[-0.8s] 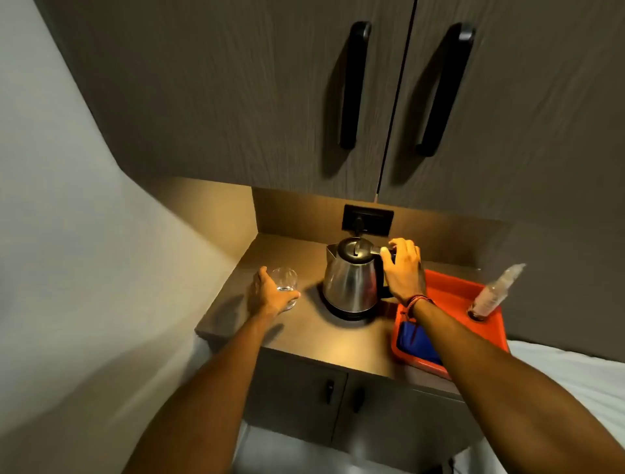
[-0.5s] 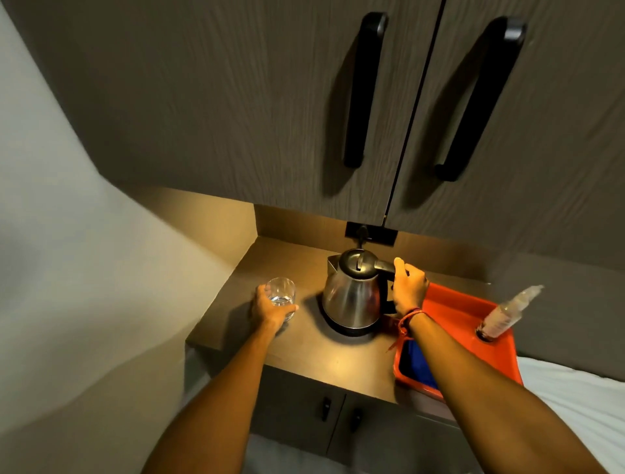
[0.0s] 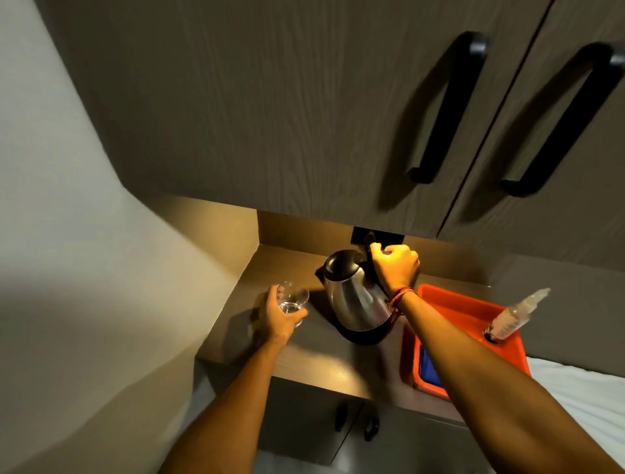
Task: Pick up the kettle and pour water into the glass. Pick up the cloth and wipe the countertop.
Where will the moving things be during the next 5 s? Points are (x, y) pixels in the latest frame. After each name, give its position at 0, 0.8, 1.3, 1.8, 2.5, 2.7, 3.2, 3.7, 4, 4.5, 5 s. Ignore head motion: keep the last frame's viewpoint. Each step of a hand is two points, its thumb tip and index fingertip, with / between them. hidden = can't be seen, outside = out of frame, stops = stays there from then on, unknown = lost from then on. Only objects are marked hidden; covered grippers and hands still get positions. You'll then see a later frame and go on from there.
stainless steel electric kettle: (354, 291) (319, 286) (319, 281) (334, 283) (365, 292) (361, 294) (362, 296) (369, 298) stops
clear drinking glass: (292, 302) (271, 305) (276, 303) (288, 303) (297, 299) stops
folded blue cloth: (431, 367) (431, 367) (431, 367) (431, 367) (431, 367) (431, 367) (431, 367) (431, 367) (447, 373) (432, 337) (311, 358)
left hand: (308, 313)/(286, 291) (283, 320)/(269, 294) (287, 320)/(269, 293) (299, 319)/(285, 292) (313, 314)/(291, 291) (312, 312)/(290, 289) (315, 307)/(284, 277) (373, 296)/(363, 273) (438, 360)/(434, 349) (413, 344)/(404, 330) (302, 345)/(292, 352)
right hand: (376, 246)/(382, 268) (290, 246)/(310, 258) (277, 247)/(301, 257) (308, 242)/(329, 257) (400, 252)/(406, 274) (402, 259)/(401, 279) (407, 262)/(404, 280) (431, 275)/(418, 287) (451, 341)/(462, 352) (436, 321)/(444, 331) (319, 339)/(328, 333)

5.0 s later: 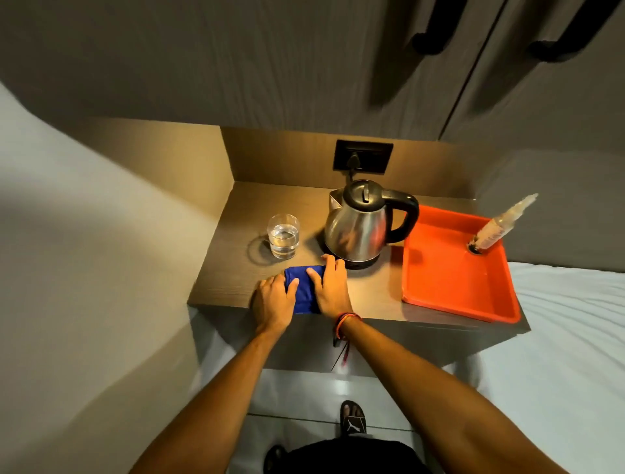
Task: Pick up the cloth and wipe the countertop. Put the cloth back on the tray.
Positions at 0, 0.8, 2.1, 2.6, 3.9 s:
folded blue cloth: (306, 288) (299, 272) (323, 288) (335, 294) (435, 290)
left hand: (295, 278)/(286, 286) (289, 241)/(261, 223) (300, 245)/(272, 225) (308, 254)/(270, 250) (428, 291)/(418, 268)
right hand: (312, 270)/(320, 264) (288, 279)/(295, 251) (316, 298)/(318, 269) (353, 289)/(356, 281) (454, 286)/(457, 272)

